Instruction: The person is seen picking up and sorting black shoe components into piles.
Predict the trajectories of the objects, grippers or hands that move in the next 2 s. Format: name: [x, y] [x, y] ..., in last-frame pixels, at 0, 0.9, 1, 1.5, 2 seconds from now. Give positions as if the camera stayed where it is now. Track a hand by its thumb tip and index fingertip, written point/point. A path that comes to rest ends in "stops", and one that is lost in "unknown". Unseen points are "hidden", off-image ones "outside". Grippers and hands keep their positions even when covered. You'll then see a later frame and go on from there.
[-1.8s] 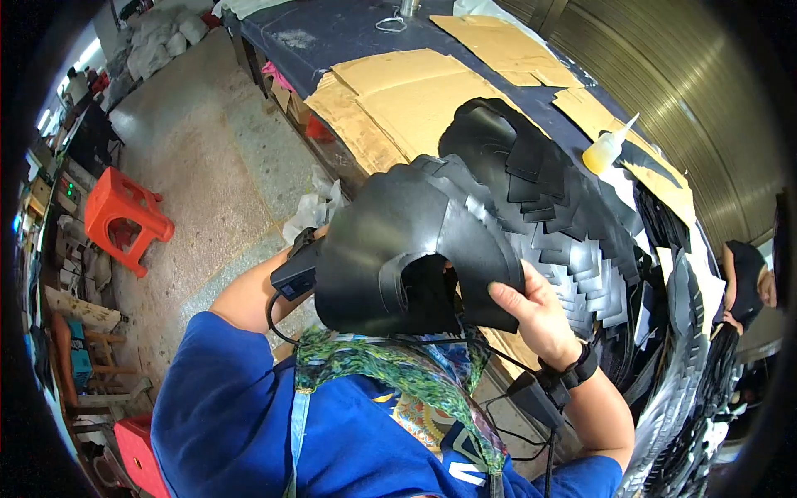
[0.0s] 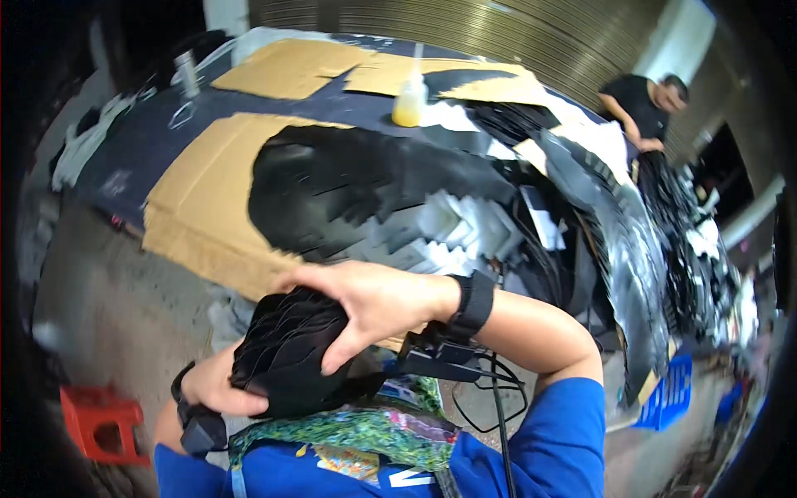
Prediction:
stack of black leather shoe pieces: [294, 349] [283, 313] [263, 307] [133, 232] [137, 193]
left hand: [264, 406]/[298, 328] [268, 355]/[255, 290] [255, 359]/[238, 288] [112, 234]/[118, 190] [124, 163]/[130, 163]
right hand: [330, 366]/[282, 277] [316, 309]/[263, 257] [294, 304]/[248, 240] [342, 246]/[325, 206] [423, 254]/[421, 244]

